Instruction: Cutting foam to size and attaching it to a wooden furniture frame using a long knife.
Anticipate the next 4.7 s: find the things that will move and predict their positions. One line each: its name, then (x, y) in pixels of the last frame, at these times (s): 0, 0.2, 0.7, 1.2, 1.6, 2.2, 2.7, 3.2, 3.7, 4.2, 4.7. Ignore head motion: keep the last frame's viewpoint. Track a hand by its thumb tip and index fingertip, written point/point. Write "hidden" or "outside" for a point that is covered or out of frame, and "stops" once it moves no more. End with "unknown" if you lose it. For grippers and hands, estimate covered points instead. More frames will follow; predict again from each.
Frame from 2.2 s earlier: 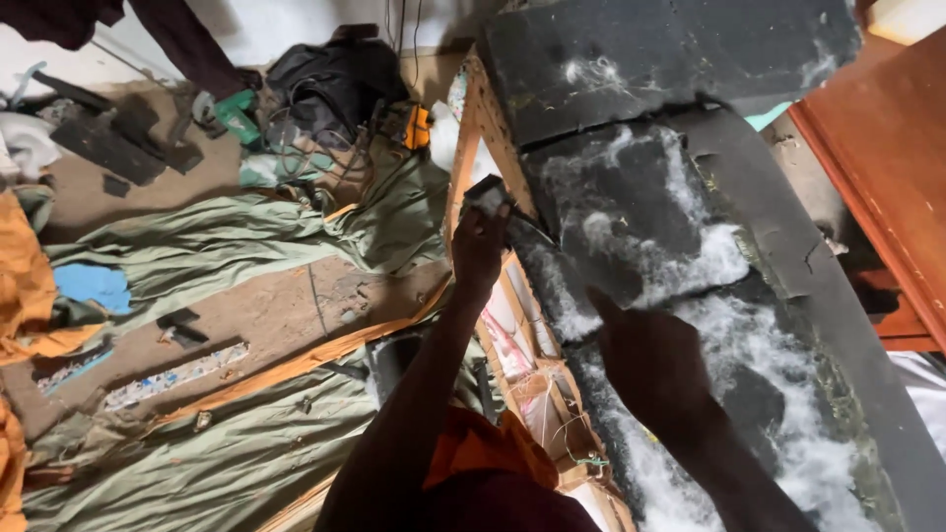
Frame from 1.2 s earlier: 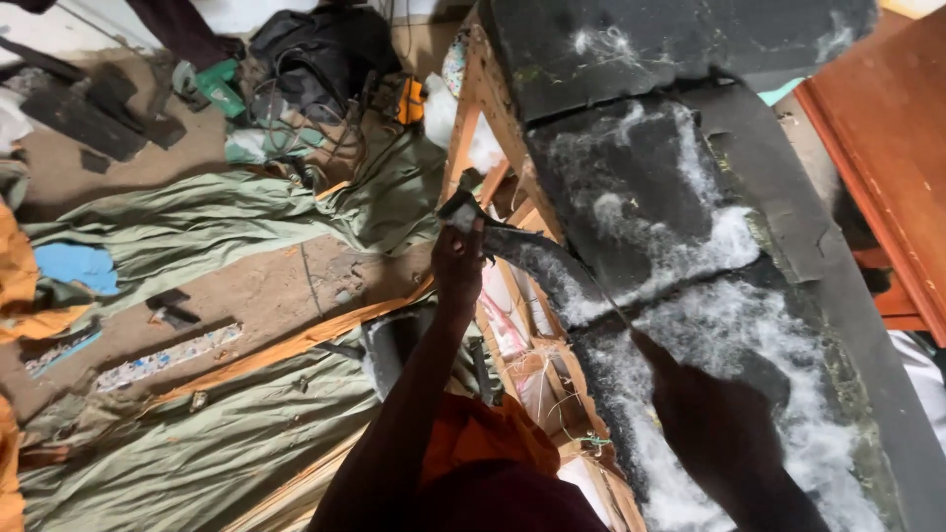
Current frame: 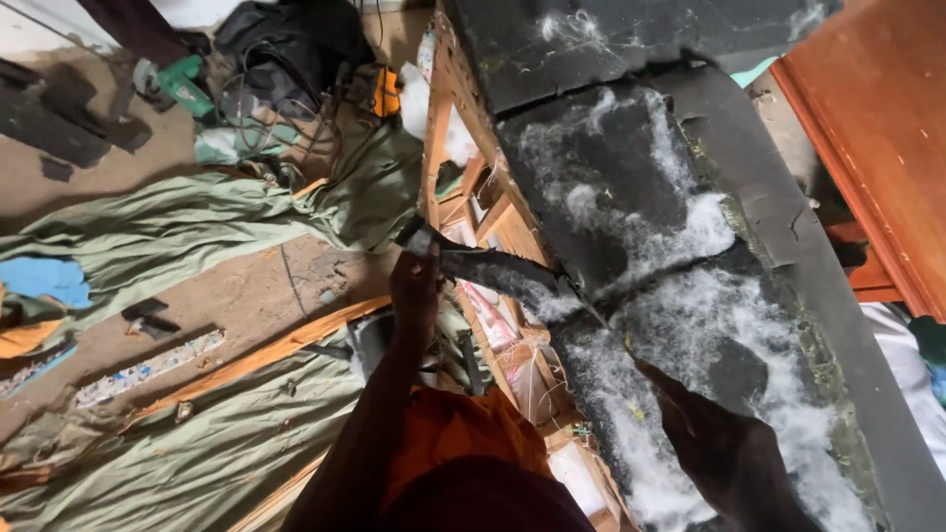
long thin knife: (603, 322) (572, 294) (593, 299) (603, 293) (605, 298) (630, 344) (625, 306) (616, 310) (595, 285) (601, 298) (627, 341)
long dark foam strip: (532, 293) (525, 289) (530, 289) (515, 275) (504, 257) (542, 291) (571, 288) (594, 333) (580, 324) (583, 325) (575, 321)
left hand: (432, 252)/(428, 273) (425, 255)/(421, 274) (418, 258)/(415, 280) (393, 260)/(398, 280) (365, 276)/(403, 295) (374, 353)/(392, 339) (560, 286)/(549, 304) (584, 297)/(564, 314) (555, 281)/(549, 300) (553, 289)/(551, 312) (525, 291)/(528, 313)
right hand: (663, 413)/(647, 366) (617, 353)/(601, 310) (637, 364)/(619, 318) (669, 360)/(640, 326) (660, 356)/(631, 318) (677, 410)/(654, 380) (663, 380)/(642, 340) (654, 372)/(636, 342) (646, 341)/(622, 307) (646, 353)/(622, 322) (667, 390)/(647, 362)

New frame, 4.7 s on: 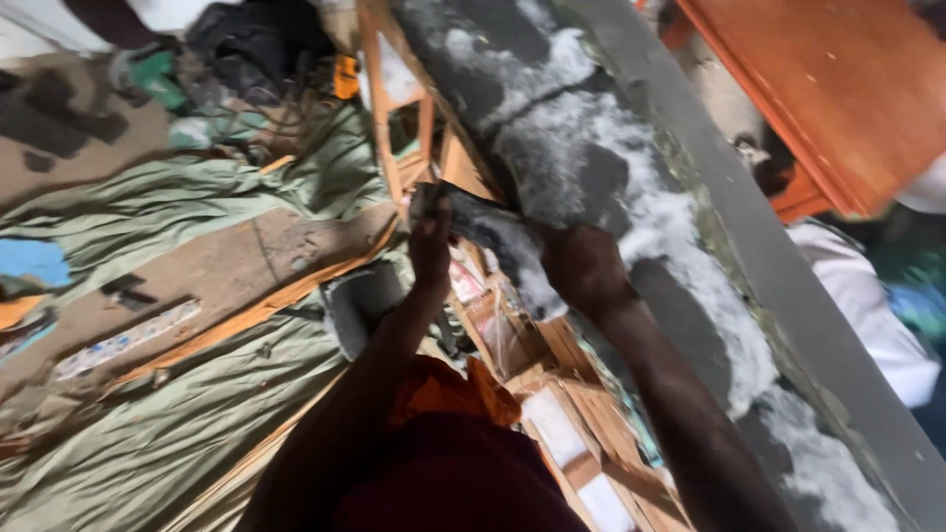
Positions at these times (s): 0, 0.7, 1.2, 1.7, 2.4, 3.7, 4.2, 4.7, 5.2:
long thin knife: (517, 219) (578, 275) (589, 278) (574, 273) (622, 264) (596, 292) (610, 307) (618, 332) (611, 330)
long dark foam strip: (500, 236) (498, 248) (492, 247) (483, 255) (494, 236) (439, 236) (442, 249) (452, 256) (452, 252)
left hand: (445, 200)/(454, 227) (426, 218)/(438, 241) (416, 228)/(428, 248) (405, 234)/(416, 255) (420, 271)/(450, 309) (531, 274)/(516, 281) (535, 283)/(521, 294) (536, 293)/(522, 308) (529, 291)/(517, 297)
right hand: (552, 256)/(539, 240) (620, 319)/(596, 283) (623, 323)/(612, 287) (614, 315)/(625, 304) (664, 353)/(649, 309) (638, 348)/(623, 313) (665, 365)/(642, 333) (685, 405)/(659, 358) (672, 404)/(650, 359)

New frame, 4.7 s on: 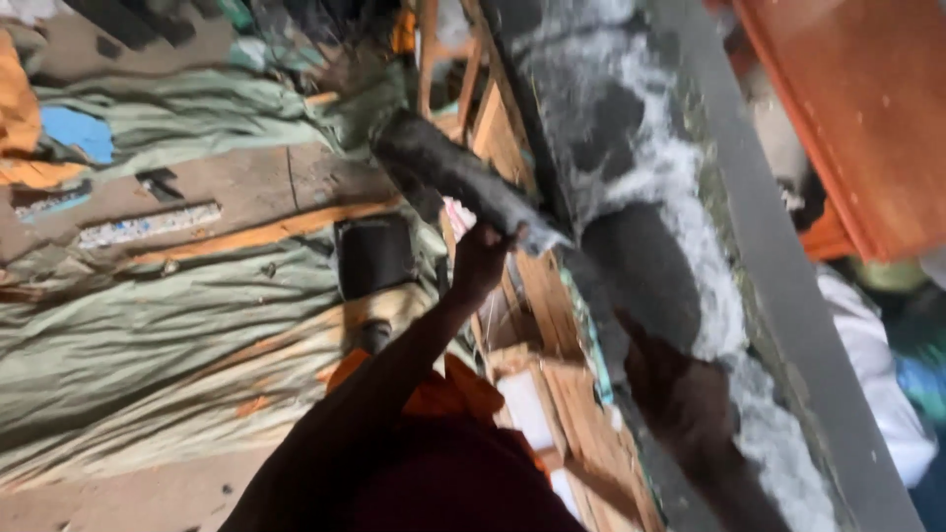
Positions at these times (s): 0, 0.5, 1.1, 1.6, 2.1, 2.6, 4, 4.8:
long thin knife: (591, 278) (585, 276) (596, 288) (589, 278) (610, 285) (607, 272) (595, 280) (600, 280)
long dark foam strip: (455, 174) (456, 175) (334, 189) (430, 252) (386, 266) (360, 271) stops
left hand: (524, 230)/(508, 245) (519, 231)/(506, 239) (409, 224)/(407, 248) (464, 232)/(451, 221) (388, 207)/(374, 211) (578, 241)/(559, 249) (554, 248)/(551, 265) (557, 253)/(554, 270)
right hand: (634, 355)/(622, 310) (622, 353)/(613, 309) (625, 358)/(621, 312) (619, 347)/(618, 304) (637, 352)/(637, 317) (621, 327)/(617, 289) (615, 345)/(618, 303) (619, 341)/(611, 298)

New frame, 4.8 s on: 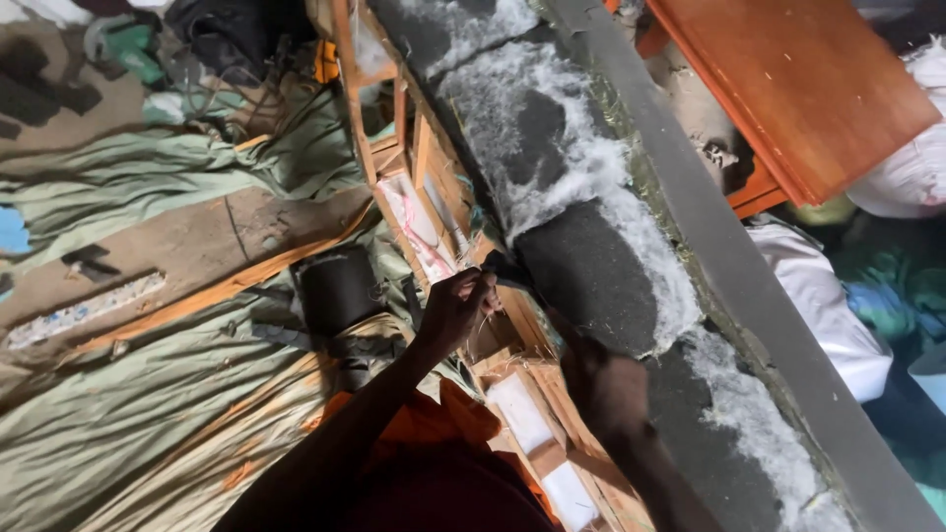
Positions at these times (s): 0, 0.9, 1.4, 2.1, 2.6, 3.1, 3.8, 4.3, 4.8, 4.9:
long thin knife: (538, 297) (582, 381) (577, 390) (568, 404) (469, 424) outside outside outside outside outside
thin dark foam sliver: (507, 276) (433, 289) (423, 339) hidden hidden hidden hidden hidden hidden hidden
left hand: (492, 279)/(494, 295) (414, 291)/(418, 288) (421, 318)/(403, 321) (439, 344)/(435, 325) (437, 391)/(442, 376) (406, 499)/(408, 488) outside outside outside outside
right hand: (569, 352)/(552, 312) (614, 444)/(613, 417) unknown

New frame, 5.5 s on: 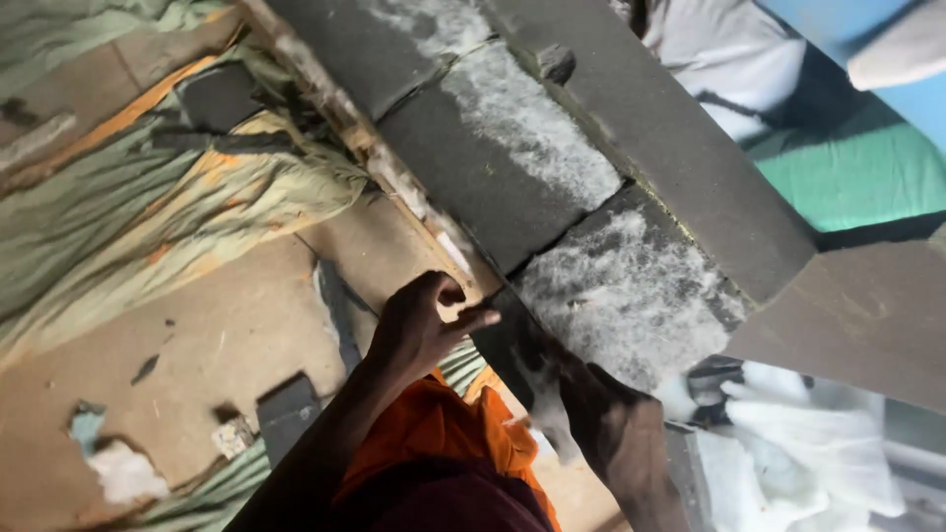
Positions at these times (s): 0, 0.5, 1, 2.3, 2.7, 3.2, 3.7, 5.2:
long thin knife: (513, 291) (472, 296) (491, 302) (531, 332) (538, 337) (561, 367) (584, 389) (611, 403)
short dark foam slab with white fluff: (529, 369) (521, 388) (528, 378) (531, 366) (523, 363) (520, 368) (520, 377) (520, 394)
left hand: (490, 317)/(457, 301) (487, 321)/(464, 306) (488, 326)/(460, 321) (475, 324)/(451, 330) (469, 324)/(448, 329) (458, 341)/(438, 345) (454, 357)/(436, 360) (447, 378)/(429, 376)
right hand: (586, 396)/(587, 367) (534, 358)/(535, 366) (544, 356)/(531, 342) (610, 408)/(578, 377) (603, 404)/(583, 366) (646, 428)/(630, 415) (675, 453)/(647, 422) (689, 482)/(663, 439)

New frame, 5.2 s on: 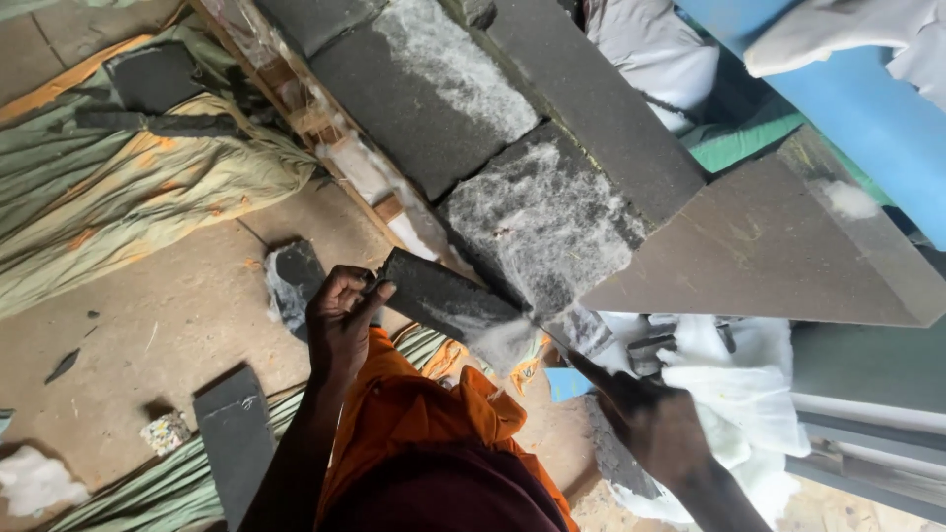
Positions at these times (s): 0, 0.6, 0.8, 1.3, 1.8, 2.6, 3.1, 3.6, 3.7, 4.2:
long thin knife: (542, 328) (541, 334) (555, 345) (560, 350) (561, 354) (540, 332) (479, 328) (503, 298) (502, 293) (520, 225)
short dark foam slab with white fluff: (455, 307) (451, 304) (449, 303) (450, 304) (446, 306) (390, 285) (331, 267) (261, 237) (202, 218) (202, 218)
left hand: (388, 290)/(370, 289) (383, 290)/(364, 291) (377, 292)/(354, 291) (379, 297)/(357, 297) (375, 303)/(352, 301) (303, 293)/(288, 288) (263, 262)/(232, 260) (286, 265)/(259, 214) (288, 267)/(261, 223) (298, 265)/(280, 246)
right hand: (609, 395)/(586, 356) (593, 397)/(588, 379) (609, 408)/(584, 368) (605, 410)/(585, 367) (601, 415)/(584, 372) (586, 396)/(570, 370) (582, 431)/(551, 420) (543, 406)/(548, 375) (539, 398)/(545, 367) (526, 326)/(540, 293)

